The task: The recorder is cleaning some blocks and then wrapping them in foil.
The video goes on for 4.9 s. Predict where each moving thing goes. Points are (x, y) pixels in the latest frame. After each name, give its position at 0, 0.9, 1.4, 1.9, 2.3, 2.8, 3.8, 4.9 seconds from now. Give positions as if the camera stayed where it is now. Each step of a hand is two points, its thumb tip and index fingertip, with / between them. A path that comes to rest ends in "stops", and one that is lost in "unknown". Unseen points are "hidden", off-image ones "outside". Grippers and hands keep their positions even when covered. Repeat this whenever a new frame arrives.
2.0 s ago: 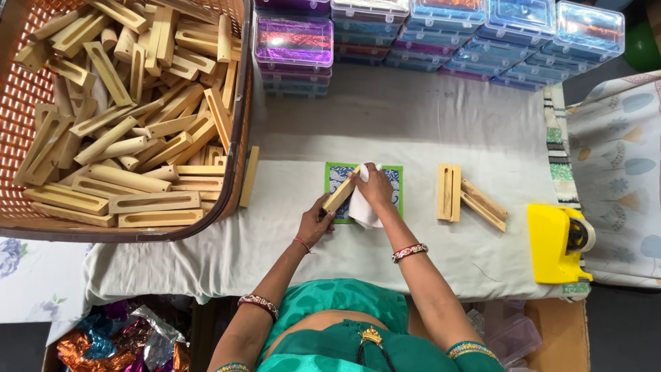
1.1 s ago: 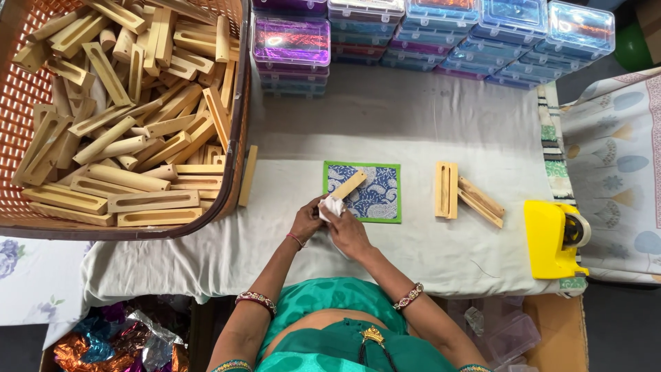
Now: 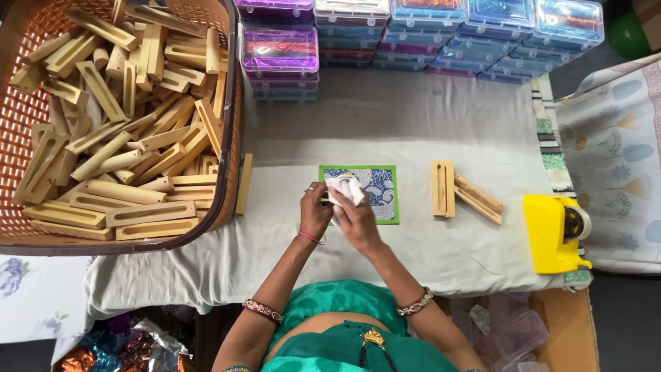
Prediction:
white cloth: (346, 190) (353, 188) (346, 197) (326, 195) (360, 199) (401, 224) (434, 212) (405, 198)
slotted wooden block: (339, 186) (329, 191) (323, 200) (329, 196) (335, 204) (390, 197) (469, 200) (469, 200)
slotted wooden block: (244, 184) (244, 184) (244, 184) (244, 184) (244, 184) (244, 184) (256, 182) (359, 191)
left hand: (334, 201)/(330, 190) (317, 208)/(314, 193) (316, 214)/(314, 198) (315, 212)/(312, 198) (322, 217)/(320, 201) (300, 202)/(291, 184) (262, 215)/(249, 200) (341, 217)/(335, 199)
right hand: (335, 208)/(333, 191) (347, 176)/(350, 165) (339, 195)/(344, 180) (329, 210)/(320, 201) (362, 205)/(357, 185) (394, 216)/(408, 205) (425, 223)/(432, 209) (404, 209)/(406, 189)

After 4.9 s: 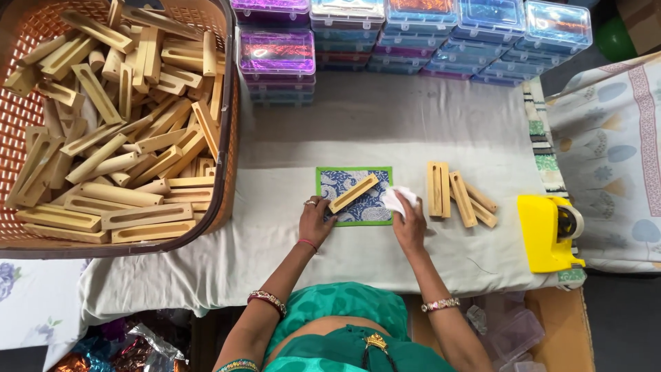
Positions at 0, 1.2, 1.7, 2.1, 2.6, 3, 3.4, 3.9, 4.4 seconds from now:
white cloth: (399, 199) (410, 206) (365, 207) (359, 215) (346, 205) (352, 200) (374, 187) (372, 189) (344, 211)
right hand: (398, 210)/(399, 191) (371, 193)/(367, 187) (347, 210)/(342, 204) (347, 212)/(342, 204) (351, 211)/(344, 195) (354, 213)/(347, 192) (381, 195)/(370, 182) (377, 206)/(374, 187) (351, 228)/(344, 214)

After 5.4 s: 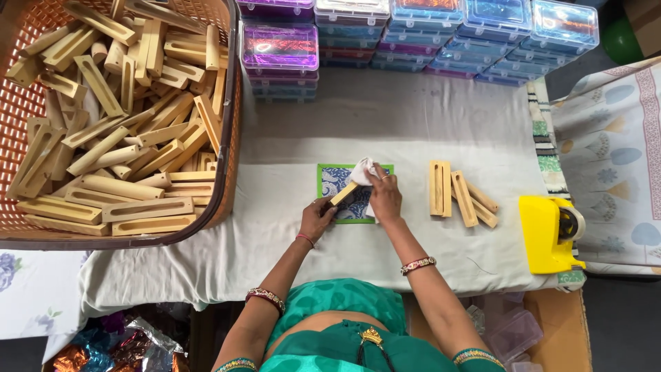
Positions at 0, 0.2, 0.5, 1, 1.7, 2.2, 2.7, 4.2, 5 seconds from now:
white cloth: (362, 174) (358, 178) (341, 187) (359, 171) (368, 169) (356, 173) (336, 185) (359, 171) (370, 205)
slotted wooden block: (349, 189) (347, 191) (354, 181) (343, 187) (345, 187) (336, 184) (349, 177) (337, 182) (337, 181)
left hand: (335, 208)/(335, 199) (335, 210)/(335, 200) (333, 209)/(332, 204) (332, 204)/(324, 185) (333, 205)/(330, 192) (333, 202)/(321, 187) (328, 200)/(330, 196) (325, 193)/(330, 198) (327, 195)/(327, 190)
right hand: (373, 186)/(362, 173) (367, 195)/(357, 180) (355, 205)/(342, 187) (370, 186)/(364, 164) (375, 183)/(369, 162) (364, 189)/(358, 168) (350, 199)/(338, 180) (369, 178)/(359, 170) (356, 180)/(348, 173)

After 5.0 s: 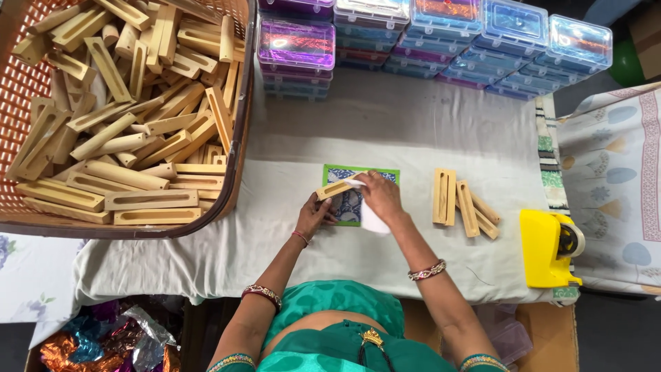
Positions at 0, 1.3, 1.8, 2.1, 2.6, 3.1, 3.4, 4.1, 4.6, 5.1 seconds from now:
white cloth: (372, 212) (358, 204) (347, 207) (342, 202) (347, 200) (366, 205) (364, 223) (369, 203) (366, 210) (362, 197)
slotted wooden block: (340, 186) (337, 189) (337, 189) (348, 184) (346, 187) (345, 190) (347, 190) (347, 192) (345, 193) (337, 200)
left hand: (330, 199)/(329, 194) (330, 201)/(332, 196) (331, 202)/(332, 195) (329, 204)/(332, 196) (323, 197)/(331, 205) (325, 198)/(332, 207) (329, 204)/(331, 203) (331, 203)/(333, 200) (320, 196)/(323, 198) (315, 195)/(322, 204)
right hand: (359, 186)/(352, 179) (350, 187)/(339, 181) (345, 192)/(338, 184) (346, 201)/(331, 188) (358, 207)/(342, 189) (371, 198)/(367, 181) (368, 211)/(363, 201) (372, 187)/(371, 171) (364, 184)/(376, 184) (354, 202)/(360, 182)

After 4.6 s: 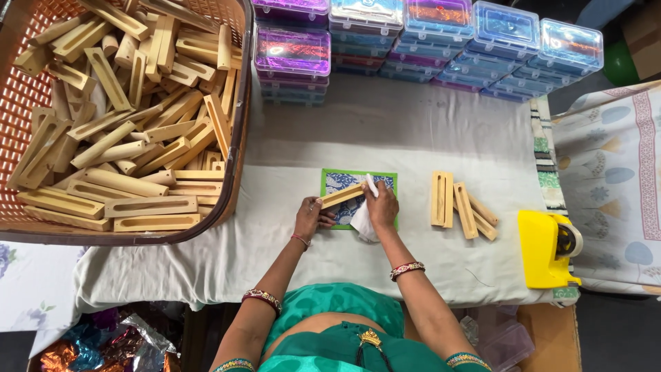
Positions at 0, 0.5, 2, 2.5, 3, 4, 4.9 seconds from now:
white cloth: (365, 212) (360, 199) (373, 214) (376, 204) (352, 211) (351, 209) (359, 199)
slotted wooden block: (343, 195) (335, 202) (360, 200) (357, 195) (335, 193) (330, 195) (339, 202)
left hand: (319, 199)/(322, 201) (314, 197)/(320, 207) (364, 208)/(364, 193) (361, 203)/(362, 191) (331, 205)/(316, 175) (324, 205)/(318, 191) (319, 198)/(331, 213)
right hand: (362, 186)/(374, 186) (352, 204)/(358, 184) (382, 212)/(376, 193) (385, 206)/(379, 186) (358, 200)/(357, 179) (355, 195)/(359, 176) (359, 202)/(358, 180)

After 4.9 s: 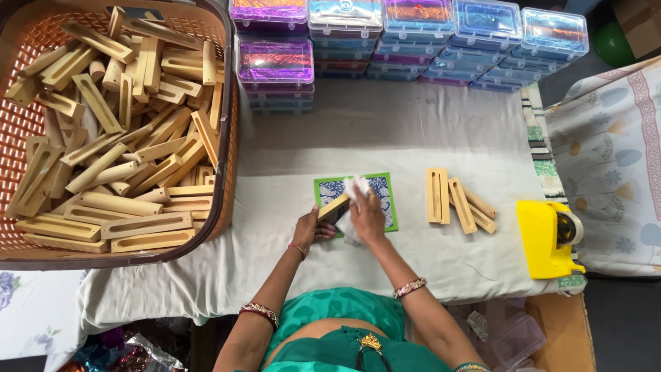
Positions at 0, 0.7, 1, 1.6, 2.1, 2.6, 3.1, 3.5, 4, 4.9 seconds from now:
white cloth: (354, 202) (361, 195) (363, 188) (326, 205) (333, 201) (349, 189) (363, 216) (343, 218) (388, 255) (390, 254)
slotted wooden block: (335, 206) (336, 201) (337, 201) (339, 197) (338, 199) (333, 205) (337, 204) (333, 197) (338, 194) (341, 191)
left hand: (314, 203)/(328, 217) (311, 204)/(325, 224) (312, 204)/(326, 224) (312, 204)/(328, 225) (312, 204)/(326, 224) (311, 207)/(325, 226) (311, 207)/(325, 226) (310, 209)/(325, 224) (321, 204)/(325, 221) (313, 215)/(308, 210)
right hand: (354, 204)/(351, 183) (365, 198)/(357, 186) (367, 190)/(357, 189) (333, 220)/(322, 214) (338, 216)/(331, 210) (351, 196)/(343, 181) (360, 187)/(363, 180) (343, 223)/(334, 209) (393, 243)/(391, 228) (394, 230)/(397, 224)

